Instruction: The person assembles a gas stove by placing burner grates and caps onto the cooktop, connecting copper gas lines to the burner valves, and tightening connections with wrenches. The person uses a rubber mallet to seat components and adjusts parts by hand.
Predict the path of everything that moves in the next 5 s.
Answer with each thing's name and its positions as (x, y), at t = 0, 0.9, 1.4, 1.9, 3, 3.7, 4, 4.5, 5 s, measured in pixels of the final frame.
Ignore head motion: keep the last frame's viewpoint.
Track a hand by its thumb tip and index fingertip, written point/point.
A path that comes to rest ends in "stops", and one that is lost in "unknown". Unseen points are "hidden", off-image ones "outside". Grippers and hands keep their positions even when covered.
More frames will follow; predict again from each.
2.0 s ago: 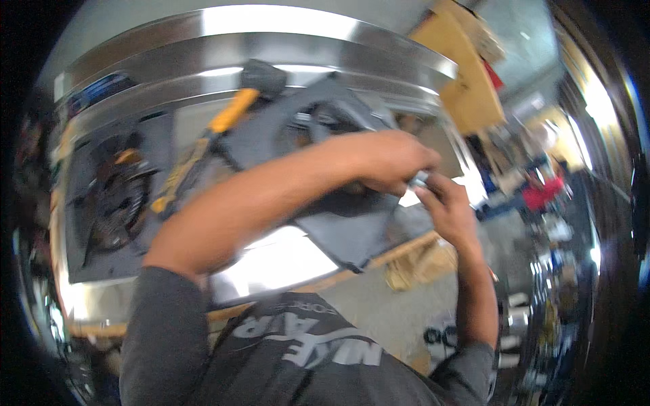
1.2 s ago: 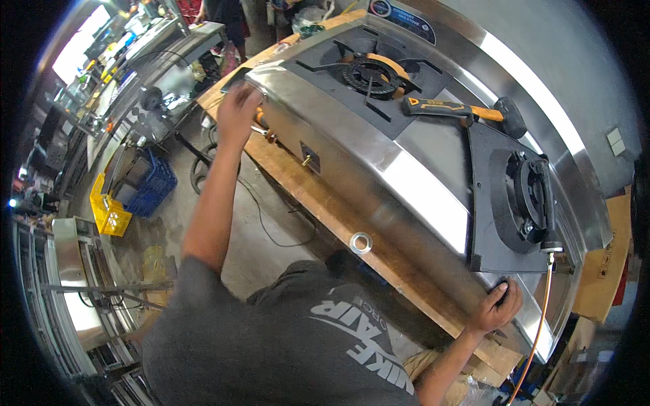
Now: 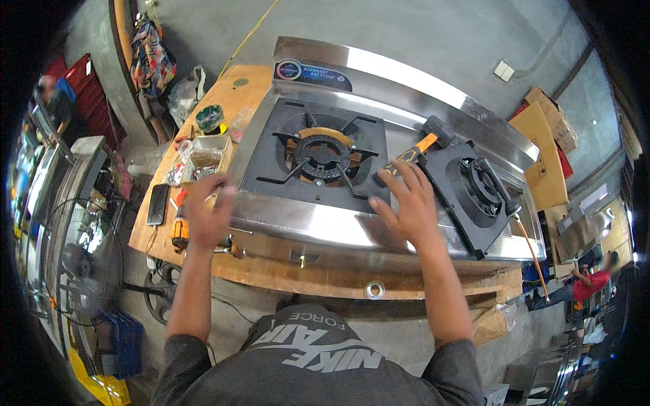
left hand: (231, 188)/(225, 177) (304, 175)/(305, 164) (301, 169)/(301, 161) (305, 173)/(304, 165) (303, 172)/(292, 173) (299, 174)/(286, 173) (299, 150)/(300, 134) (304, 156)/(298, 146) (302, 153)/(295, 148)
right hand: (375, 199)/(384, 174) (346, 163)/(355, 147) (351, 151)/(354, 142) (353, 163)/(358, 157) (346, 152)/(356, 151) (334, 161)/(343, 155) (372, 142)/(375, 143) (336, 179)/(338, 177) (339, 172)/(338, 167)

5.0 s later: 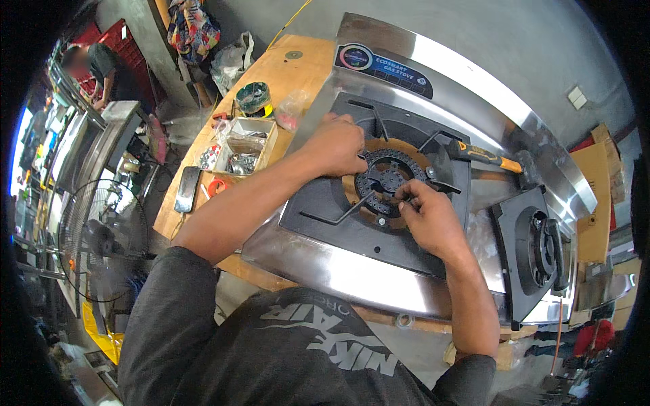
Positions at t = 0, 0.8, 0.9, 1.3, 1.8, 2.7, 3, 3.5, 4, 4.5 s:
black square burner assembly with bent copper tube: (384, 183) (383, 184) (383, 183) (379, 178) (437, 161) (407, 110) (399, 98) (412, 63) (425, 50) (429, 50)
bent copper gas tube: hidden hidden hidden hidden (346, 216) (413, 222) (450, 201) (406, 180) (401, 162) (424, 141)
left hand: (358, 166)/(349, 156) (368, 172)/(361, 156) (369, 164)/(361, 150) (370, 158)/(356, 139) (396, 136)/(401, 96) (390, 228)/(407, 195) (439, 192)/(439, 175) (450, 154)/(447, 136) (452, 133)/(458, 114) (457, 133)/(460, 112)
right hand: (401, 206)/(400, 198) (410, 208)/(409, 197) (418, 207)/(414, 197) (416, 202)/(418, 193) (456, 195)/(462, 179) (412, 88)/(405, 96) (411, 76)/(403, 83) (500, 121)/(502, 124) (457, 127)/(446, 134) (460, 126)/(455, 124)

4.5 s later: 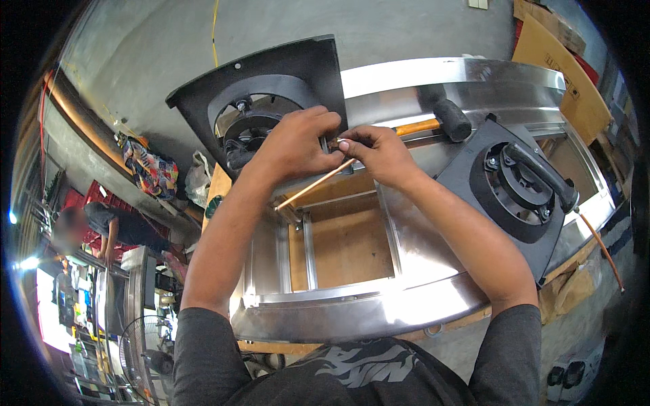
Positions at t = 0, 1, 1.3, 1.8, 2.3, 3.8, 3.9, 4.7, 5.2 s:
black square burner assembly with bent copper tube: (262, 114) (245, 153) (282, 157) (242, 216) (169, 200) (304, 279) stops
bent copper gas tube: (320, 181) (307, 227) (360, 183) (323, 197) (203, 184) hidden hidden hidden hidden
long silver combination wrench: hidden hidden hidden hidden (218, 364) (244, 348) (249, 345) (234, 345) (260, 340)
left hand: (336, 154)/(326, 134) (347, 202)/(351, 181) (293, 217)/(286, 196) (204, 220)/(185, 213) (163, 107)/(157, 95) (255, 338)/(252, 335) (262, 338)/(258, 333) (270, 305)/(264, 298) (277, 286)/(277, 282)
right hand: (339, 144)/(340, 143) (349, 169)/(349, 175) (378, 170)/(381, 174) (359, 193)/(365, 198) (282, 260)/(294, 264) (477, 227)/(460, 245) (476, 237)/(463, 251) (271, 357)/(274, 348) (295, 342)/(296, 332)

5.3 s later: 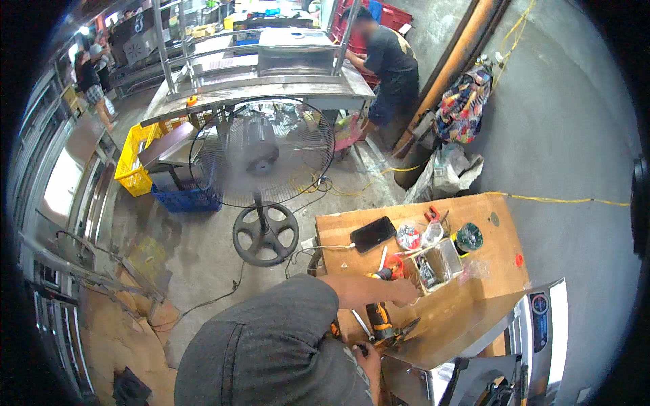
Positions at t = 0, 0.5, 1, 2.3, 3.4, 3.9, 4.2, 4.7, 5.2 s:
long silver combination wrench: (362, 323) (357, 328) hidden hidden hidden hidden hidden outside outside
left hand: (399, 298)/(405, 293) (431, 282)/(441, 267) (428, 323)/(444, 309) (546, 395)/(542, 405) outside outside outside stops
right hand: (354, 345)/(359, 340) (373, 337)/(377, 330) (399, 323)/(410, 311) unknown

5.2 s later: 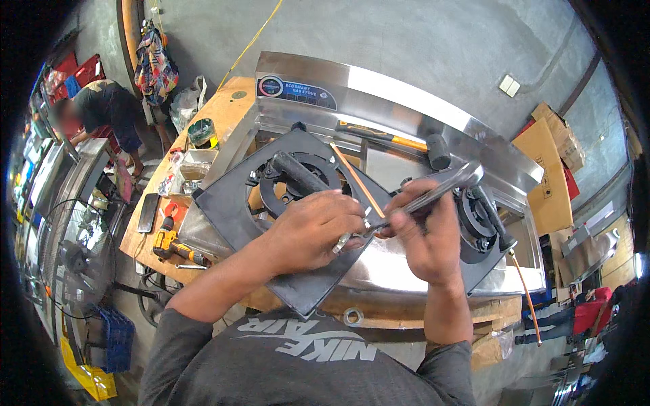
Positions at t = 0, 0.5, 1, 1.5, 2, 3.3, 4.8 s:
black square burner assembly with bent copper tube: (295, 209) (295, 209) (295, 209) (295, 209) (295, 209) (306, 207) (306, 215)
bent copper gas tube: (359, 181) (359, 181) (359, 181) (365, 172) (365, 168) (376, 153) (384, 176)
long silver combination wrench: (427, 198) (398, 203) (408, 177) (396, 200) (389, 184) (283, 340) (401, 296)
short steel open-end wrench: (347, 239) (344, 239) (341, 230) (337, 234) (333, 237) (327, 231) (312, 196)
left hand: (350, 244)/(359, 227) (348, 240)/(361, 222) (354, 238)/(358, 223) (351, 240)/(354, 226) (351, 241)/(355, 227) (341, 238)/(349, 220) (350, 218)/(357, 209)
right hand: (389, 213)/(399, 190) (366, 228)/(378, 212) (404, 177)/(412, 154) (373, 201)/(372, 185) (375, 201)/(374, 181) (291, 339)/(294, 314) (370, 286)/(380, 268)

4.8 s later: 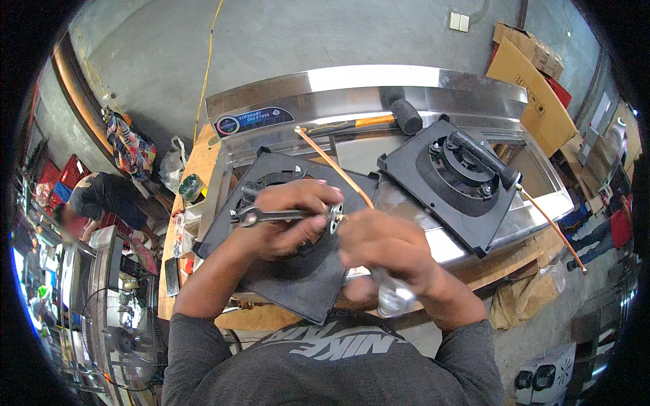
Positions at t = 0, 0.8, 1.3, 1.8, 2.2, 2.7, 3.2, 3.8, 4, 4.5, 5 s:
bent copper gas tube: (337, 168) (337, 169) (321, 147) (321, 149) (323, 149) (320, 153) (319, 150) (281, 167) (275, 178) stops
long silver combination wrench: (384, 284) (370, 211) (372, 213) (366, 200) (365, 195) (349, 204) (348, 209) (340, 224) (342, 231) (347, 225) (351, 227)
short steel open-end wrench: (276, 215) (343, 157) (328, 155) (293, 187) (310, 215) (304, 216) (310, 215) (299, 203) (303, 199) stops
left hand: (320, 221)/(323, 210) (343, 168)/(335, 171) (334, 155)/(330, 155) (312, 186)/(323, 198) (338, 208)/(338, 201) (336, 207)/(326, 206) (339, 205)/(327, 204) (330, 200)/(334, 197) (340, 215)/(339, 197) (341, 221)/(342, 202) (345, 223)/(343, 201)
right hand: (347, 283)/(350, 263) (356, 224)/(362, 195) (357, 226)/(360, 187) (355, 216)/(349, 188) (353, 213)/(348, 194) (342, 221)/(342, 196) (343, 220)/(350, 203) (349, 225)/(352, 212) (352, 230)/(347, 209) (348, 231)/(346, 207) (346, 233)/(355, 222)

